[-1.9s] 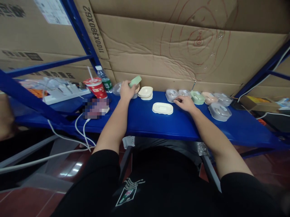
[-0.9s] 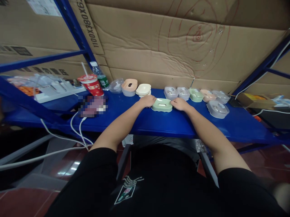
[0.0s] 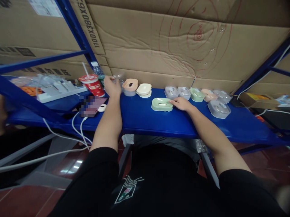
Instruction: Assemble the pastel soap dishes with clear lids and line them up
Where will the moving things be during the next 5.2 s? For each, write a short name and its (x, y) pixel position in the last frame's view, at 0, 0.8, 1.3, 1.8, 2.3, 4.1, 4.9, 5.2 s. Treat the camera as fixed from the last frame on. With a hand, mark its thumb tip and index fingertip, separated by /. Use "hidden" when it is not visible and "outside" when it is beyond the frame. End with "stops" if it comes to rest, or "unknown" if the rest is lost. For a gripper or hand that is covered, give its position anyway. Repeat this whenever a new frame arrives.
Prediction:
green soap dish tray: (162, 104) (162, 105) (163, 105) (176, 108) (187, 107) hidden (211, 110) (211, 110)
peach soap dish tray: (130, 85) (130, 85) (130, 85) (130, 85) (130, 85) (130, 85) (131, 84) (135, 81)
cream soap dish base: (144, 89) (144, 89) (144, 89) (144, 89) (144, 89) (162, 93) (163, 108) (163, 108)
clear plastic lid: (118, 80) (163, 96) (162, 101) (177, 105) (187, 104) hidden (211, 108) (211, 108)
left hand: (117, 79)/(116, 80) (157, 90)/(158, 94) (157, 96)/(158, 100) (167, 99)/(169, 99) (159, 99)/(159, 92) (154, 88)/(155, 87) (136, 92)/(132, 89) (136, 86)/(132, 83)
right hand: (168, 100)/(173, 106) (170, 93)/(175, 102) (168, 97)/(174, 105) (174, 93)/(177, 94) (162, 108)/(160, 100) unknown

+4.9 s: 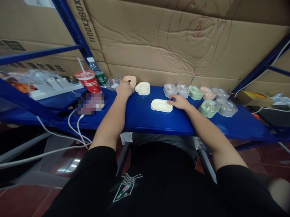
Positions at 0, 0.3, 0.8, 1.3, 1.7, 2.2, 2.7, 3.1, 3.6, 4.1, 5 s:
peach soap dish tray: (130, 81) (133, 78) (162, 94) (162, 105) (162, 104) (162, 104) (161, 105) (161, 104) (161, 104) (161, 105) (165, 104)
clear plastic lid: (114, 83) (114, 83) (114, 83) (114, 83) (114, 83) (116, 82) (130, 77) (143, 71) (162, 92) (162, 100) (165, 101)
left hand: (134, 89)/(131, 86) (135, 84)/(131, 81) (156, 89)/(155, 90) (156, 100)/(155, 103) (148, 90)/(147, 89) (125, 85)/(120, 81) unknown
right hand: (167, 102)/(169, 101) (167, 102)/(168, 100) (169, 93)/(170, 96) (169, 100)/(173, 106) (167, 100)/(173, 106) (166, 99)/(174, 105) (166, 100)/(174, 105) (170, 92)/(172, 91) (171, 89)/(171, 89) (166, 100)/(166, 98) (170, 96)/(170, 97)

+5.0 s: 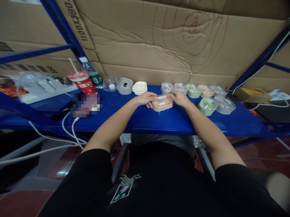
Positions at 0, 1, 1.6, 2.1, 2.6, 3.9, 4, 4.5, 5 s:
peach soap dish tray: (162, 104) (164, 104) (187, 103) (195, 102) stops
cream soap dish base: (140, 87) (140, 87) (140, 87) (141, 87) (141, 89) (156, 101) stops
clear plastic lid: (162, 100) (164, 100) (187, 100) (196, 100) stops
left hand: (159, 99)/(159, 97) (160, 99)/(159, 99) (134, 80)/(133, 80) (142, 90)/(140, 87) (141, 93)/(141, 91) (122, 92)/(117, 89) (119, 91)/(116, 89) (117, 89)/(114, 86) (118, 91)/(117, 88)
right hand: (168, 95)/(168, 96) (170, 93)/(170, 93) (161, 104)/(163, 101) (168, 98)/(172, 98) (165, 100)/(168, 98) (162, 106)/(162, 101) stops

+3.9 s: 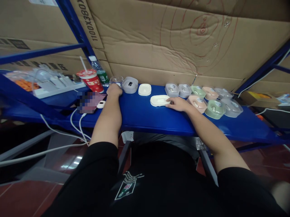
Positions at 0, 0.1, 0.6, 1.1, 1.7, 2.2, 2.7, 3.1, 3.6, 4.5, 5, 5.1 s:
grey soap dish tray: (130, 84) (130, 84) (130, 84) (130, 84) (135, 85) (136, 86) (150, 79) (163, 89) (158, 98) (157, 101) stops
clear plastic lid: (116, 81) (116, 82) (118, 83) (119, 84) (118, 85) (118, 85) (118, 85) (118, 85) (118, 85) (118, 85) (121, 85) (121, 83)
left hand: (127, 91)/(122, 88) (124, 90)/(121, 88) (122, 88)/(119, 84) (123, 89)/(122, 87) (127, 82)/(124, 86) (129, 85)/(127, 87) (140, 75)/(140, 71) (158, 87)/(157, 81) (155, 93)/(155, 90) (135, 80)/(133, 79) (125, 85)/(122, 84) (122, 82)/(120, 79)
right hand: (166, 106)/(166, 101) (166, 106)/(166, 101) (166, 105)/(166, 102) (166, 106)/(166, 102) (166, 106)/(166, 102) (166, 106)/(165, 102) (168, 92)/(167, 89) (174, 84)/(169, 87) (165, 102)/(164, 91) (166, 107)/(162, 96) stops

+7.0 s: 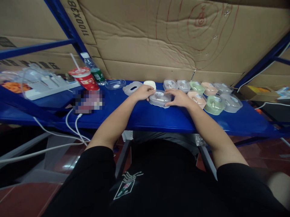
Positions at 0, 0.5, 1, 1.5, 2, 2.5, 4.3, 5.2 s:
grey soap dish tray: (160, 99) (163, 98) (175, 105) (185, 102) (188, 100) stops
grey soap dish tray: (132, 88) (132, 88) (132, 88) (132, 88) (129, 89) (144, 84) (150, 99) (150, 100)
cream soap dish base: (150, 85) (150, 85) (150, 85) (152, 90) (151, 96) (150, 100) hidden hidden
clear plastic lid: (160, 96) (163, 95) (174, 97) (185, 99) (189, 97) stops
clear plastic lid: (116, 84) (116, 84) (116, 84) (116, 84) (116, 84) (116, 84) (124, 85) (156, 88)
left hand: (158, 91)/(156, 93) (157, 92)/(156, 88) (160, 97)/(162, 92) (157, 97)/(156, 92) (148, 88)/(147, 88) (143, 86)/(145, 82) (130, 89)/(127, 88) (150, 78)/(149, 86)
right hand: (165, 106)/(161, 94) (162, 103)/(166, 94) (161, 102)/(163, 100) (180, 96)/(178, 95) (158, 106)/(153, 100) (156, 106)/(156, 103) (156, 104)/(155, 94) (156, 100)/(158, 83)

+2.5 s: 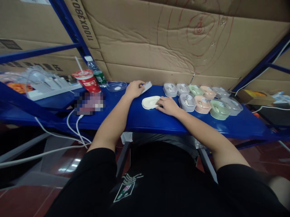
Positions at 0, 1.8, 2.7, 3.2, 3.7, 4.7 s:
grey soap dish tray: (145, 87) (150, 102) (151, 103) (153, 102) stops
clear plastic lid: (117, 87) (126, 87) (157, 91) (154, 97) stops
left hand: (144, 89)/(146, 85) (131, 91)/(128, 91) (151, 81)/(150, 89) (155, 95)/(149, 99) (152, 99)/(151, 97) (153, 97)/(153, 94)
right hand: (156, 108)/(156, 105) (156, 106)/(156, 97) (157, 103)/(159, 86) (158, 105)/(154, 96) (158, 105)/(154, 94) (160, 103)/(157, 94)

